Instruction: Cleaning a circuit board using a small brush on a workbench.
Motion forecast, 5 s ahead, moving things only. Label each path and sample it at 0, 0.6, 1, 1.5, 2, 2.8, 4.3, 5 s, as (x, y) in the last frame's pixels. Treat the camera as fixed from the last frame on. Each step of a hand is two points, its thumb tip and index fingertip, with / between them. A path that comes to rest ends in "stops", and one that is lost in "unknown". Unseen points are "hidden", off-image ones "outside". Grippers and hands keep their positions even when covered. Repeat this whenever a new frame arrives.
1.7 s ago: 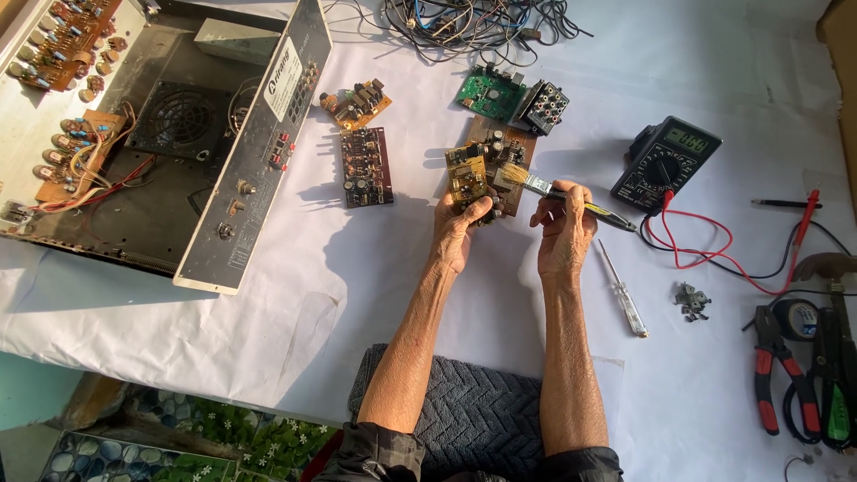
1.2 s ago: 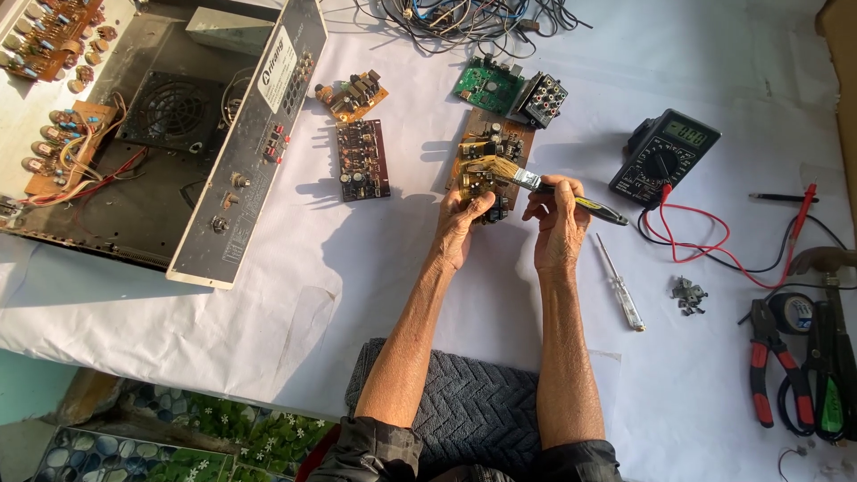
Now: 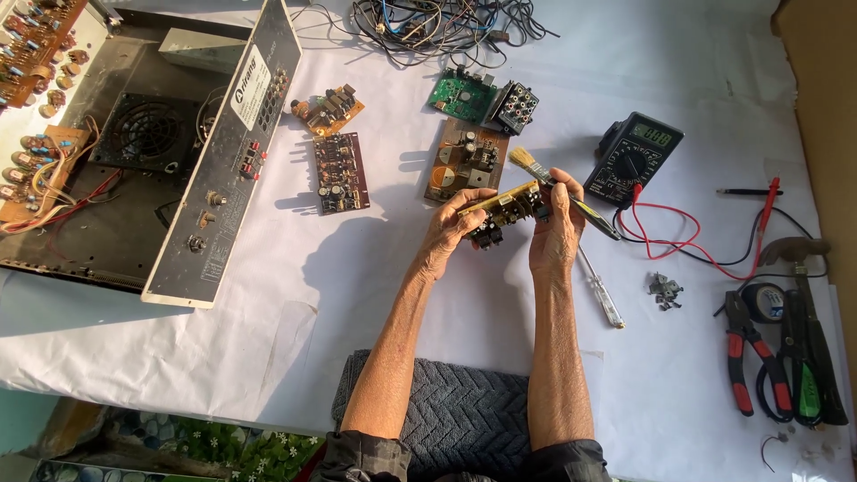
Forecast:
small yellow circuit board: (505, 210) (496, 195) (479, 209) (462, 209) (461, 207) (456, 190) (507, 218) (482, 207)
small paintbrush with black and yellow handle: (565, 194) (558, 199) (548, 202) (544, 194) (543, 197) (546, 197) (557, 203) (565, 198)
left hand: (483, 212)/(489, 194) (472, 209)/(465, 181) (461, 196)/(456, 179) (455, 189)/(448, 174) (449, 187)/(441, 173) (428, 184)/(416, 180) (473, 202)/(488, 196) (471, 200)/(478, 200)
right hand: (562, 186)/(560, 175) (551, 187)/(552, 181) (560, 187)/(538, 184) (550, 187)/(540, 176) (542, 187)/(533, 177) (550, 185)/(535, 180) (543, 188)/(542, 180) (574, 186)/(548, 175)

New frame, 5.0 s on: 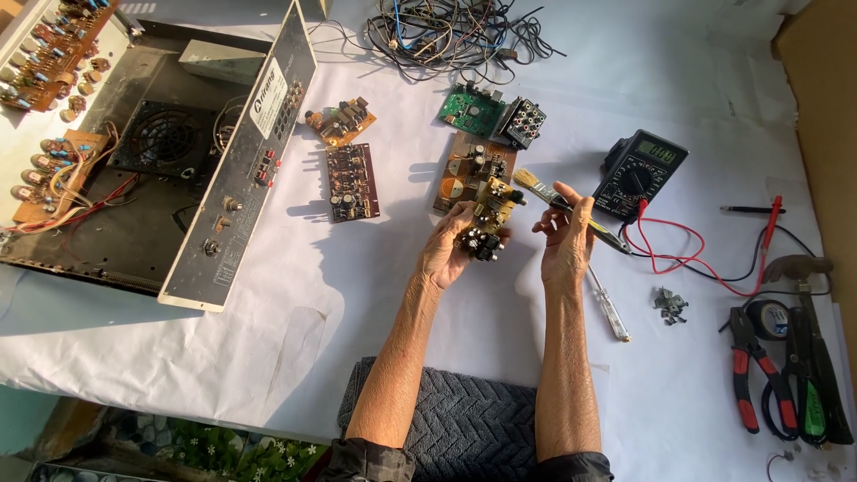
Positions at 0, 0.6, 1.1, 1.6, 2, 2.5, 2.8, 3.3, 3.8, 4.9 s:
small yellow circuit board: (490, 218) (467, 209) (471, 204) (462, 202) (463, 200) (467, 202) (466, 201) (454, 203) (462, 205) (468, 210)
small paintbrush with black and yellow handle: (572, 212) (546, 212) (525, 216) (544, 216) (531, 216) (532, 225) (534, 220) (532, 218) (539, 220) (533, 209)
left hand: (480, 211)/(486, 211) (442, 202)/(448, 196) (454, 195)/(462, 183) (445, 193)/(452, 184) (442, 194)/(450, 185) (446, 195)/(453, 185) (442, 196)/(449, 186) (434, 198)/(439, 188) (436, 194)/(445, 185) (456, 198)/(464, 183)
right hand: (581, 200)/(555, 189) (566, 200)/(541, 201) (528, 201)/(513, 203) (553, 200)/(531, 202) (554, 198)/(525, 208) (527, 200)/(511, 211) (534, 198)/(516, 209) (545, 200)/(524, 204) (546, 200)/(524, 208) (549, 202)/(525, 198)

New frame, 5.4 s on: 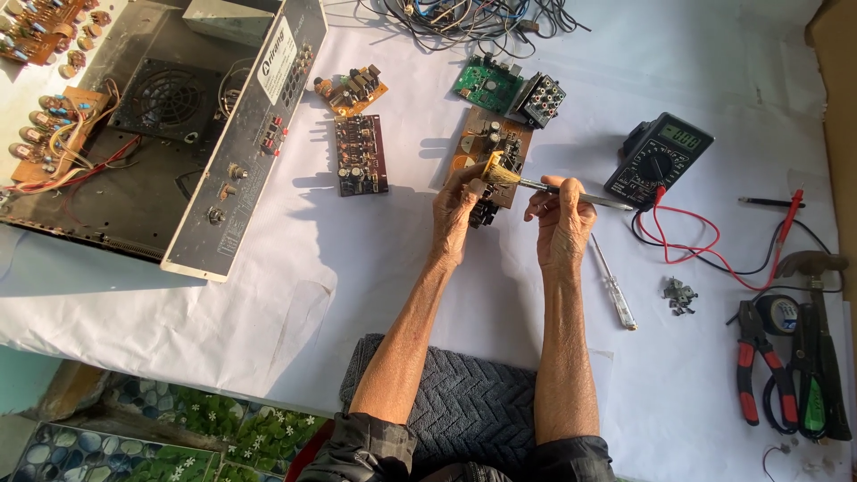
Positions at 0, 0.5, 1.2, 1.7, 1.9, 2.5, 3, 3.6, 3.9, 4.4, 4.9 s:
small yellow circuit board: (485, 189) (484, 188) (482, 187) (480, 188) (481, 189) (480, 186) (472, 183) (475, 184) (462, 178) (452, 180) (443, 171)
small paintbrush with black and yellow handle: (560, 191) (574, 190) (572, 195) (563, 195) (559, 194) (545, 202) (544, 198) (542, 198) (563, 194) (552, 199) (556, 204)
left hand: (478, 176)/(484, 160) (462, 175)/(472, 164) (458, 172)/(469, 161) (458, 173)/(467, 164) (454, 179)/(462, 169) (458, 174)/(467, 163) (449, 171)/(459, 159) (451, 173)/(460, 162) (436, 172)/(445, 156) (428, 173)/(441, 161) (417, 170)/(434, 151)
right hand: (569, 183)/(547, 180) (596, 183)/(567, 173) (588, 184)/(564, 177) (582, 182)/(557, 182) (571, 182)/(551, 179) (537, 180)/(533, 182) (560, 182)/(534, 189) (534, 182)/(525, 190) (576, 183)/(555, 187) (561, 183)/(547, 189) (564, 185)/(552, 192)

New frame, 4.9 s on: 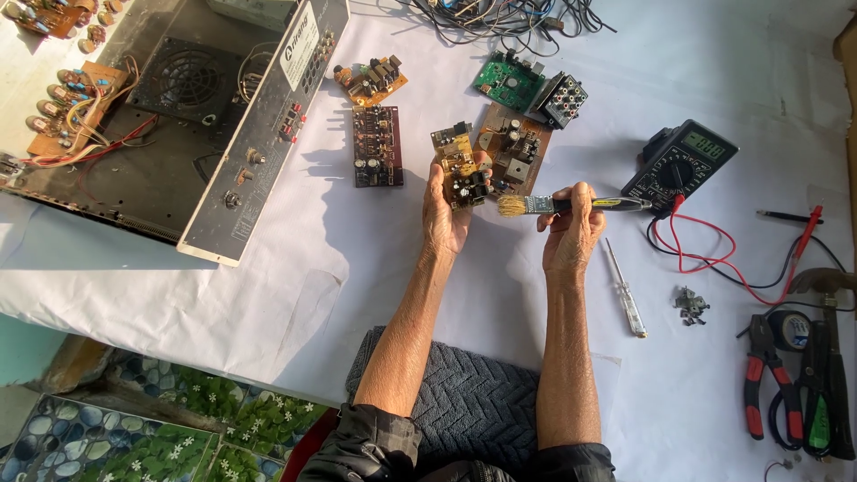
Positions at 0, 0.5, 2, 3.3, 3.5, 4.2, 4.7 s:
small paintbrush with black and yellow handle: (572, 205) (557, 204) (551, 203) (560, 198) (560, 196) (547, 201) (558, 200)
left hand: (434, 163)/(451, 145) (447, 164)/(440, 137) (478, 166)/(448, 135) (473, 176)/(455, 147) (474, 177)/(456, 147) (442, 168)/(446, 149) (444, 164)/(446, 147)
right hand: (582, 186)/(569, 193) (560, 188)/(548, 197) (555, 182)/(535, 190) (571, 184)/(549, 183) (574, 184)/(550, 183) (551, 188)/(532, 184) (562, 189)/(542, 190)

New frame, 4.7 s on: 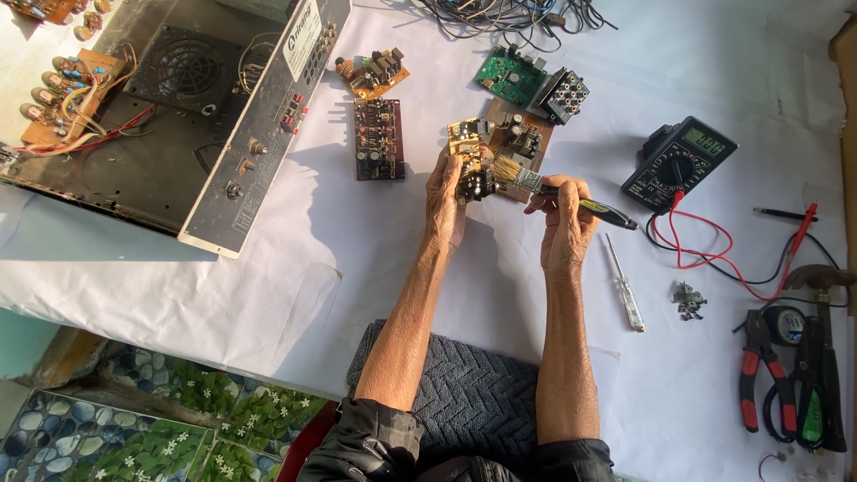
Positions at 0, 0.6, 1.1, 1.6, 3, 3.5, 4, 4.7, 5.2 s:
small yellow circuit board: (470, 159) (484, 167) (490, 174) (487, 173) (539, 165) (535, 180) (535, 180) stops
small paintbrush with black and yellow handle: (564, 195) (565, 192) (565, 191) (579, 191) (582, 210) (572, 197) (570, 195) stops
left hand: (447, 159)/(450, 143) (467, 158)/(470, 140) (469, 164)/(469, 149) (467, 165)/(467, 150) (549, 212)/(555, 178) unknown
right hand: (568, 184)/(548, 185) (559, 179)/(547, 178) (574, 178)/(555, 178) (591, 179)/(571, 176) (550, 182)/(550, 181) (550, 178)/(559, 178) (551, 179)/(558, 178) (551, 175)/(553, 175) (549, 178)/(552, 180)

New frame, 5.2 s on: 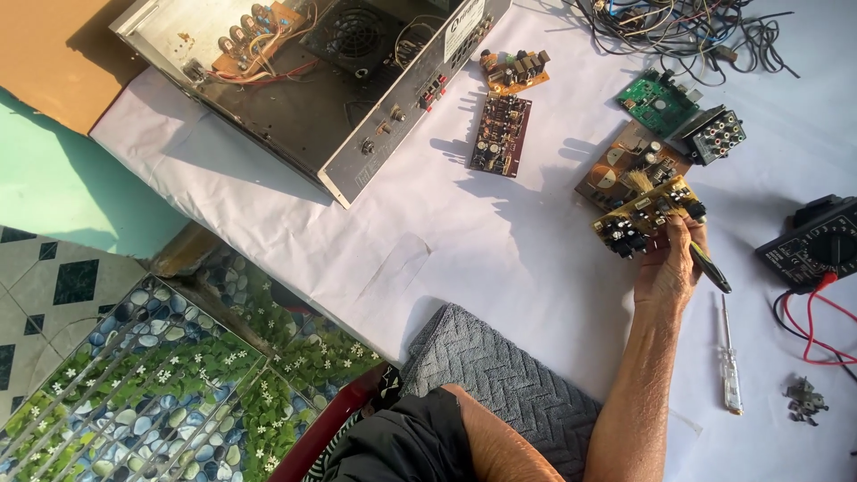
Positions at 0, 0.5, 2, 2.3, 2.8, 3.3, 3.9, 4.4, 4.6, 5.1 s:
small yellow circuit board: (648, 216) (638, 217) (591, 202) (584, 199) (579, 197) (577, 198) (579, 194) (574, 193) (580, 193) (583, 198)
small paintbrush with black and yellow handle: (687, 238) (685, 247) (690, 227) (677, 232) (660, 236) (657, 235) (673, 243) (644, 235) (649, 236) (663, 235)
left hand: outside (616, 190)/(620, 196) (584, 193)/(593, 182) (582, 191)/(584, 178) (578, 189)/(576, 183) (578, 188)/(572, 183) (556, 177)/(548, 178) (549, 183)/(555, 171) (555, 180)/(564, 166) (563, 179)/(589, 181)
right hand: (673, 219)/(676, 222) (677, 217)/(677, 224) (720, 233)/(675, 204) (693, 223)/(678, 203) (678, 219)/(650, 223) (675, 219)/(649, 224) (684, 220)/(657, 225) (656, 212)/(625, 216) (676, 218)/(642, 221) (693, 223)/(662, 218)

